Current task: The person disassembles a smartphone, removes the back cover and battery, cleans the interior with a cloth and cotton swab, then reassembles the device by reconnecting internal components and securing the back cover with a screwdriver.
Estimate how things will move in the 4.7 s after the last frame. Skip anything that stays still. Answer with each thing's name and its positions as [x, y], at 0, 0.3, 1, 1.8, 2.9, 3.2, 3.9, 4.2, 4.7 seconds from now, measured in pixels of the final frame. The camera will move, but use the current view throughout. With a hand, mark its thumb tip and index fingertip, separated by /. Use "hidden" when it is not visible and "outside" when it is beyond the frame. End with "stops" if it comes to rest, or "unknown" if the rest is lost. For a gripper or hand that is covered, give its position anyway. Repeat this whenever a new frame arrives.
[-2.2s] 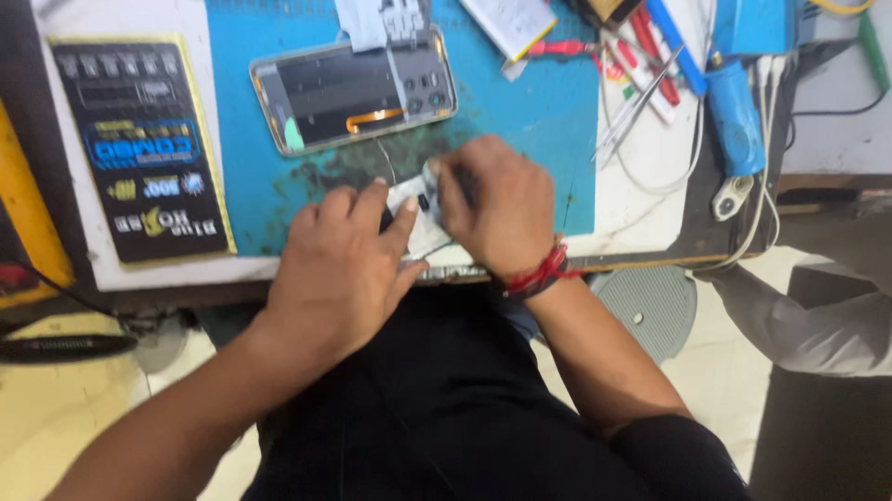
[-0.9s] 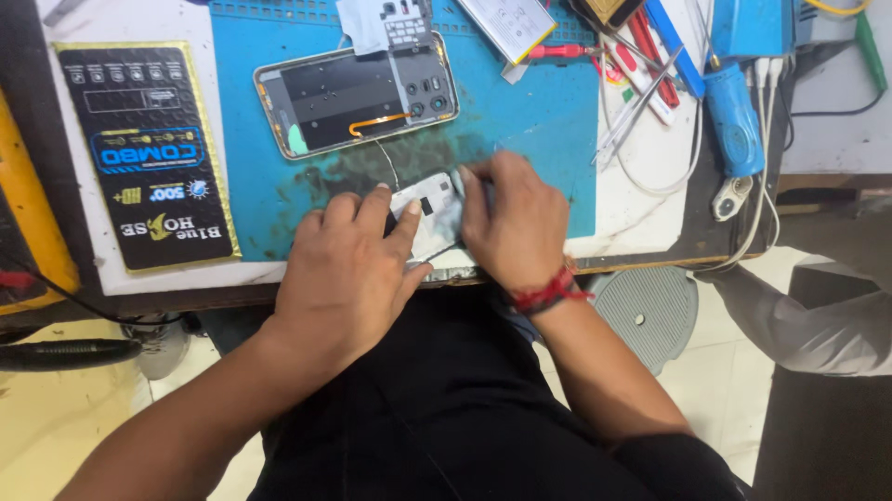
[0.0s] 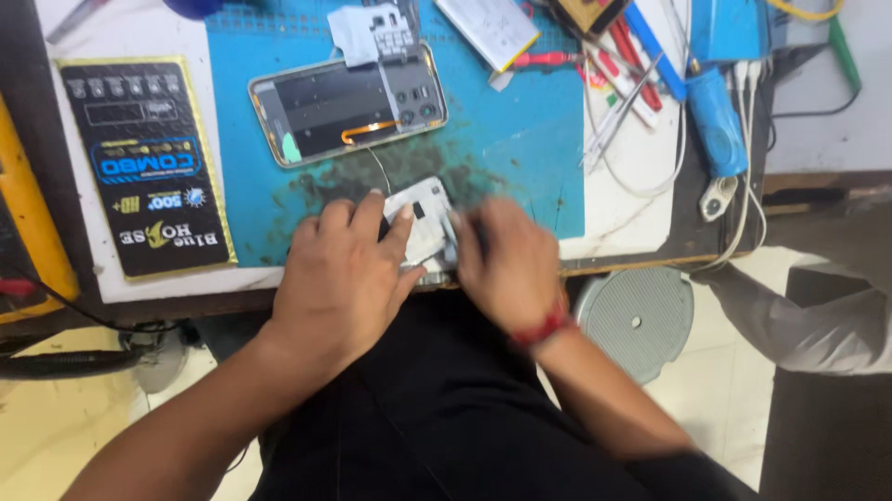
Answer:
black and silver phone chassis: [371, 242] [400, 235] [373, 217] [366, 242] [355, 251] [358, 253] [360, 231] [363, 226] [367, 224]
crumpled pale blue cloth: [449, 239] [500, 282] [526, 205] [520, 212] [433, 205] [438, 209] [537, 69] stops
metal tweezers: [620, 114] [620, 114] [620, 114] [620, 114] [620, 114] [620, 114] [620, 114] [614, 119] [565, 201]
left hand: [419, 274]/[407, 209] [433, 273]/[403, 163] [376, 276]/[364, 213] [413, 287]/[417, 216] [413, 277]/[406, 207] [415, 278]/[410, 210] [417, 265]/[400, 196] [422, 257]/[405, 191] [427, 259]/[413, 191]
right hand: [453, 213]/[469, 218] [509, 264]/[510, 264] [549, 250]/[530, 198] [505, 214]/[518, 200] [422, 186]/[439, 184] [418, 187]/[436, 186] [571, 159]/[582, 169] [603, 118]/[645, 104] [532, 185]/[538, 168]

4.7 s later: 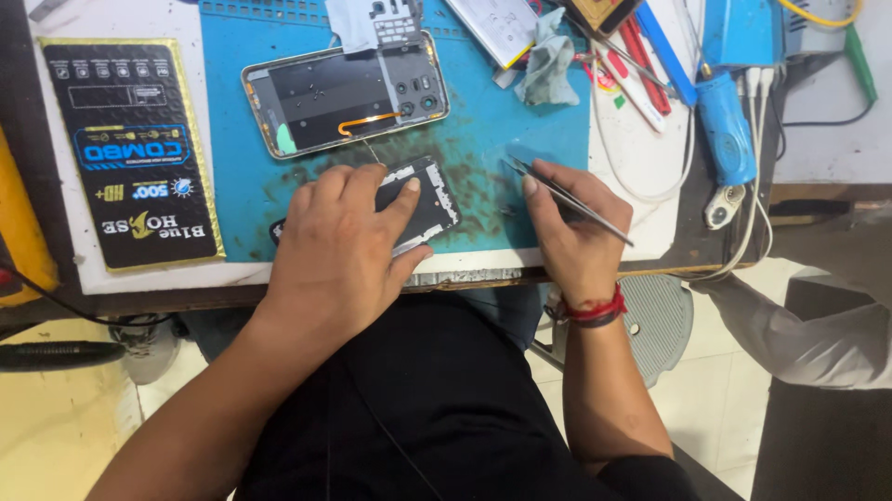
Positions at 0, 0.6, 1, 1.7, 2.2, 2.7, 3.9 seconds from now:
metal tweezers: [571, 203] [473, 241] [478, 242] [511, 204] [515, 147] [516, 165] [495, 207]
right hand: [537, 185]/[544, 167] [454, 205]/[448, 181] [455, 199]/[450, 175] [463, 168]/[467, 160] [454, 153]/[451, 147] [458, 151]/[462, 148] [447, 193]/[443, 177]

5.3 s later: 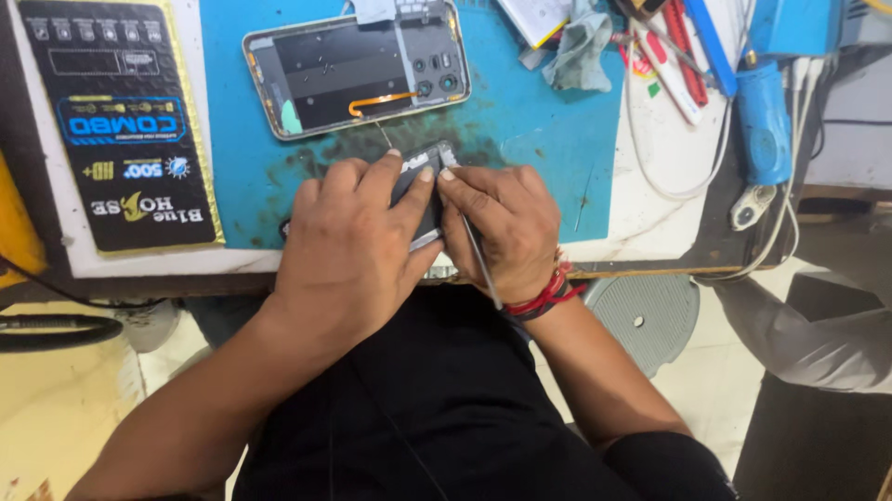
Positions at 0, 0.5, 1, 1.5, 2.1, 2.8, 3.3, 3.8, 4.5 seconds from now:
metal tweezers: [472, 244] [487, 241] [486, 233] [498, 240] [495, 238] [523, 199] [531, 199] [542, 170] [556, 185]
right hand: [444, 197]/[437, 176] [466, 200]/[465, 183] [459, 191]/[456, 169] [473, 195]/[474, 182] [470, 189]/[470, 174] [470, 166]/[471, 151] [473, 166]/[475, 153] [464, 151]/[463, 144] [499, 158]/[498, 154]

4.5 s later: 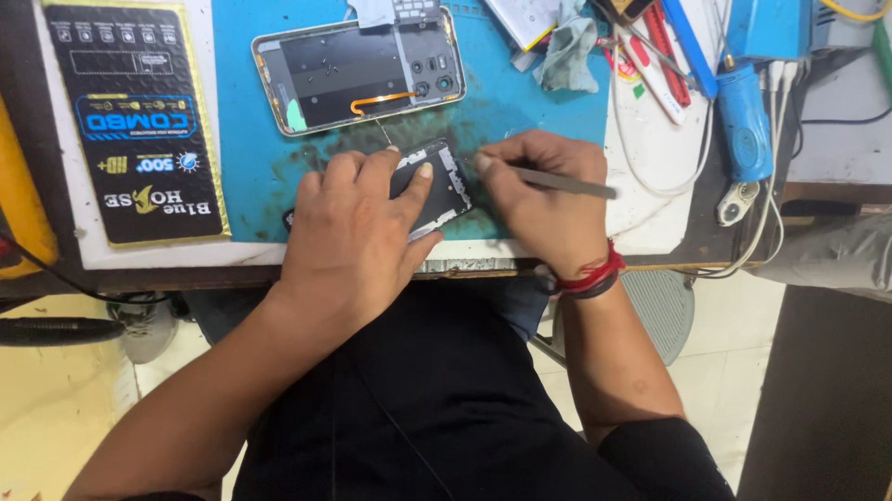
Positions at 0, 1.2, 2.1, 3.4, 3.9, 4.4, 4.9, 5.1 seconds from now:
black and silver phone chassis: [378, 202] [365, 269] [372, 224] [399, 233] [369, 232] [362, 212] [346, 209] [325, 211]
white and red toothbrush: [655, 78] [622, 64] [614, 143] [387, 227] [364, 278] [348, 217] [347, 273] [424, 267]
left hand: [431, 244]/[424, 174] [386, 203]/[395, 184] [263, 147]/[403, 130] [295, 178]/[420, 142] [247, 158]/[394, 119] [241, 177]/[371, 112] [201, 176]/[348, 114] [177, 164]/[335, 121]
right hand: [496, 159]/[495, 156] [616, 83]/[634, 75] [630, 198]/[627, 166] [445, 281]/[410, 235] [413, 286]/[351, 222] [429, 279]/[388, 232] [426, 311]/[378, 270] [476, 277]/[430, 262]

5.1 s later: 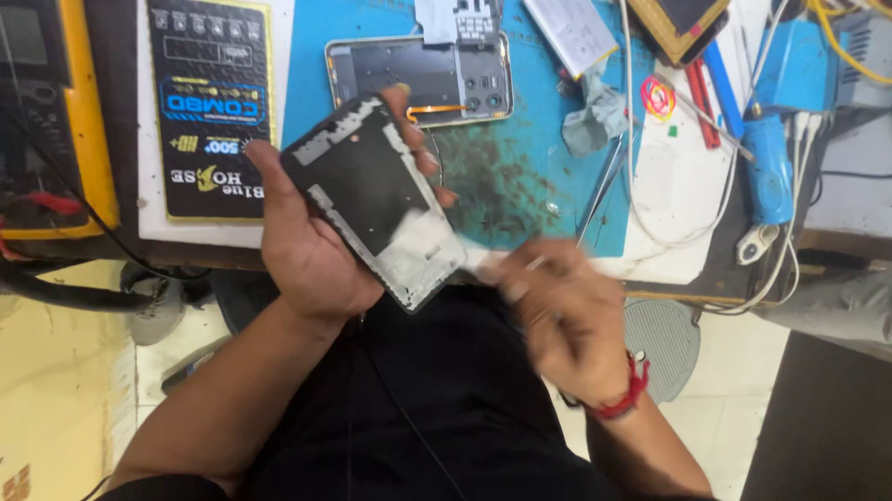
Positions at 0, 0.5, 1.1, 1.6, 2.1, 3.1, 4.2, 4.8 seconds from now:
black and silver phone chassis: [374, 203] [391, 213] [396, 201] [268, 136] [382, 213] [294, 282] [432, 227] [364, 210]
white and red toothbrush: [481, 259] [461, 154] [466, 183] [446, 253] [690, 138] [683, 147] stops
black and yellow screen package: [213, 109] [213, 109] [213, 109] [213, 109] [213, 109] hidden [678, 150] [732, 47]
replacement phone screen with flex cable: hidden hidden hidden hidden hidden hidden [449, 191] [477, 172]
left hand: [242, 147]/[390, 117] [273, 164]/[411, 119] [266, 160]/[416, 116] [125, 168]/[294, 97] [331, 245]/[357, 118] [187, 341]/[307, 192] [437, 198]/[469, 168] [393, 186]/[394, 150]
right hand: [511, 277]/[473, 258] [491, 210]/[474, 160] [494, 238]/[473, 194] [472, 281]/[445, 264] [700, 154]/[715, 136] unknown

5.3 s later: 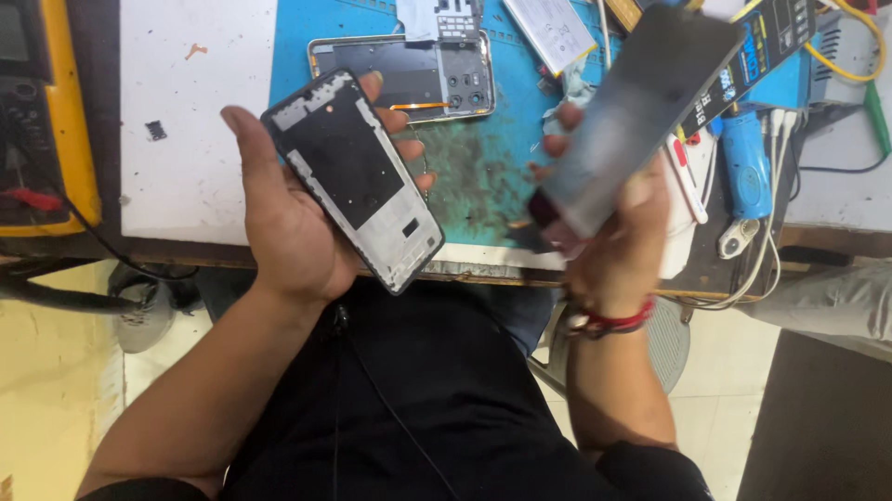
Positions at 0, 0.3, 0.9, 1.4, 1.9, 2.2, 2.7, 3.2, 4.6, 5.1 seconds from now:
black and silver phone chassis: [353, 181] [329, 158] [303, 152] [352, 173] [382, 183] [391, 188] [352, 181] [356, 172] [397, 172] [426, 184]
replacement phone screen with flex cable: [637, 128] [632, 185] [576, 246] [572, 245] [484, 215] [479, 235] [352, 175] [356, 168] hidden hidden
left hand: [216, 112]/[373, 87] [172, 125]/[324, 68] [131, 156]/[292, 86] [240, 208]/[349, 92] [328, 241]/[397, 113] [319, 236]/[402, 113] [274, 153]/[347, 90] [319, 118]/[332, 64] [421, 179]/[434, 115] [412, 176]/[426, 135]
right hand: [604, 194]/[590, 127] [614, 260]/[605, 151] [523, 309]/[597, 210] [498, 302]/[568, 198] [444, 287]/[517, 197] [421, 293]/[504, 197] [380, 285]/[410, 188] [446, 248]/[423, 254] [441, 287]/[472, 218] [455, 261]/[443, 237]

